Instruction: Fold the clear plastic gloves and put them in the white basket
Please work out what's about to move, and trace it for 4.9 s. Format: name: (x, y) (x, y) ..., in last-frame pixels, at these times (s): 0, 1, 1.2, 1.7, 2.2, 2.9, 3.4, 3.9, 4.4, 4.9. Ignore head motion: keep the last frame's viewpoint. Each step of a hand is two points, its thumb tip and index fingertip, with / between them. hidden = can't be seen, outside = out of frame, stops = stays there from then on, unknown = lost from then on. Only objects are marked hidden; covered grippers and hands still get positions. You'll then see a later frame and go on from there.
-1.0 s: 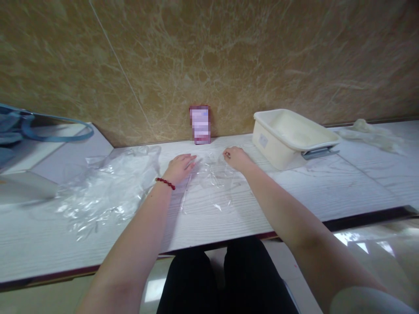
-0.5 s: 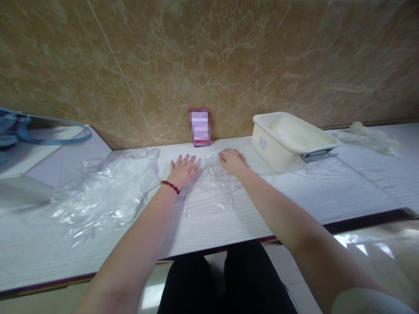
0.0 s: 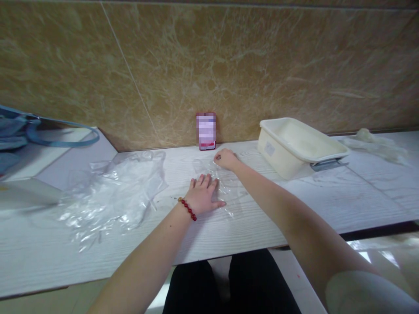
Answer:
left hand: (226, 203)/(217, 179) (204, 190)/(201, 179) (194, 208)/(193, 196) (197, 238)/(197, 221) (224, 179)/(220, 178) (224, 176)/(224, 173) (219, 175)/(219, 170) (221, 176)/(220, 171) (224, 180)/(226, 174) (226, 184)/(228, 175)
right hand: (214, 159)/(216, 159) (233, 180)/(227, 173) (239, 187)/(235, 176) (237, 186)/(235, 172) (237, 184)/(237, 171) (238, 181)/(238, 172) (239, 179)/(234, 177) (238, 184)/(230, 176) (237, 185)/(230, 178) (239, 181)/(235, 172)

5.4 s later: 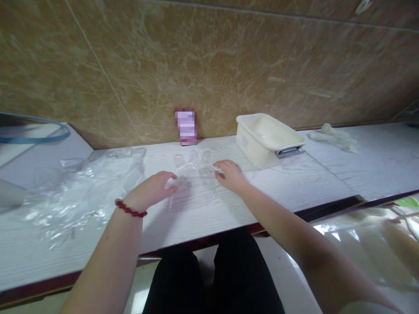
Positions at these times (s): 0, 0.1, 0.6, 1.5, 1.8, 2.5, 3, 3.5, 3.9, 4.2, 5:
clear plastic glove: (196, 181) (197, 180) (195, 181) (203, 195) (202, 198) (205, 202) stops
left hand: (176, 186)/(175, 180) (176, 201)/(178, 195) (176, 214)/(179, 213) (185, 223)/(190, 218) (186, 226)/(191, 221) (206, 184)/(202, 191) (205, 185)/(204, 186) (205, 185)/(209, 185) (205, 185)/(209, 185) (208, 186)/(217, 180) (207, 178)/(212, 171)
right hand: (217, 174)/(214, 167) (216, 183)/(212, 176) (216, 201)/(212, 201) (226, 217)/(220, 195) (221, 204)/(220, 184) (223, 204)/(218, 188) (223, 205)/(219, 185) (223, 193)/(218, 180) (220, 197)/(216, 182) unknown

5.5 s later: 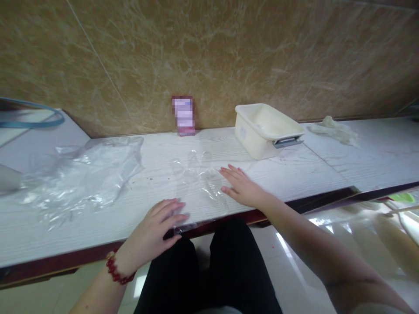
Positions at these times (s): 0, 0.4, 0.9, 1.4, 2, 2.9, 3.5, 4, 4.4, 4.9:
clear plastic glove: (200, 190) (199, 186) (200, 175) (196, 161) (195, 162) (188, 164) stops
left hand: (178, 232)/(187, 218) (179, 217)/(184, 213) (179, 182)/(179, 181) (181, 168)/(182, 174) (181, 162)/(176, 157) (164, 167)/(163, 162) (168, 174)/(171, 166) (174, 167)/(175, 165) (178, 170)/(174, 160) (185, 169)/(178, 163)
right hand: (222, 190)/(218, 173) (228, 216)/(219, 187) (222, 186)/(220, 185) (216, 158)/(215, 160) (210, 154)/(213, 154) stops

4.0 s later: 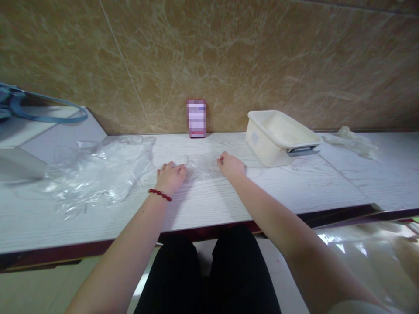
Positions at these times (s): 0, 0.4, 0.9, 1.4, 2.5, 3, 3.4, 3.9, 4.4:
left hand: (184, 169)/(185, 167) (188, 171)/(184, 161) (195, 171)/(188, 165) (198, 177)/(188, 165) (196, 178)/(186, 165) (187, 165)/(178, 159) (216, 170)/(214, 161) (208, 177)/(200, 160) (196, 175)/(191, 160)

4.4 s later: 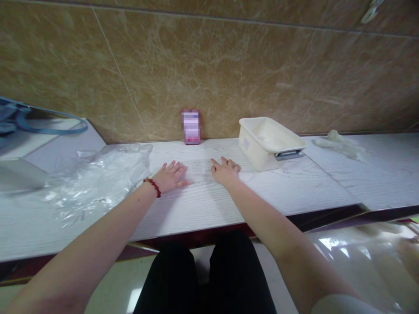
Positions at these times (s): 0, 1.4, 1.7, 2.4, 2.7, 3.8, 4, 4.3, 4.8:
clear plastic glove: (197, 172) (202, 172) (202, 172) (183, 157) (190, 167) (193, 174) (193, 172) stops
left hand: (190, 181)/(186, 166) (210, 180)/(203, 166) (212, 186)/(204, 166) (177, 158)/(187, 149) (178, 158)/(192, 156) (190, 166)/(200, 162) (190, 166)/(200, 162) (187, 165)/(198, 157) (184, 163)/(193, 152)
right hand: (213, 166)/(212, 160) (223, 184)/(219, 182) (221, 178)/(219, 178) (215, 141)/(210, 140) (208, 150)/(197, 160) (196, 163)/(200, 155) (205, 158)/(202, 156) (211, 155)/(206, 155) (203, 158)/(201, 161)

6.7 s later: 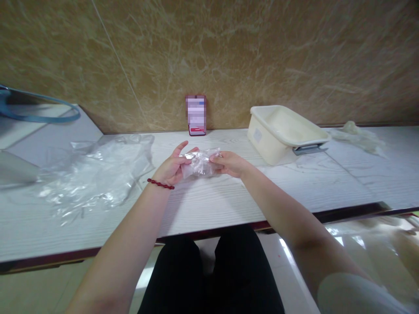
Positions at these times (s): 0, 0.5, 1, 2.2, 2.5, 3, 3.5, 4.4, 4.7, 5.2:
clear plastic glove: (201, 162) (199, 158) (199, 157) (203, 158) (202, 161) (202, 156) (203, 156) (203, 155) (202, 154) (208, 156)
left hand: (192, 163)/(189, 141) (187, 161)/(183, 144) (187, 162)/(185, 145) (201, 165)/(198, 159) (203, 166)/(201, 158) (191, 148)/(193, 154) (192, 148)/(191, 157) (188, 146)/(192, 153) (187, 145)/(191, 151) (179, 142)/(190, 150)
right hand: (209, 159)/(208, 159) (208, 166)/(206, 156) (211, 162)/(212, 150) (219, 147)/(213, 151) (214, 149)/(212, 153) (212, 146)/(215, 152) (215, 143)/(213, 149) (213, 145)/(215, 151) (214, 143)/(215, 151) (218, 143)/(219, 150)

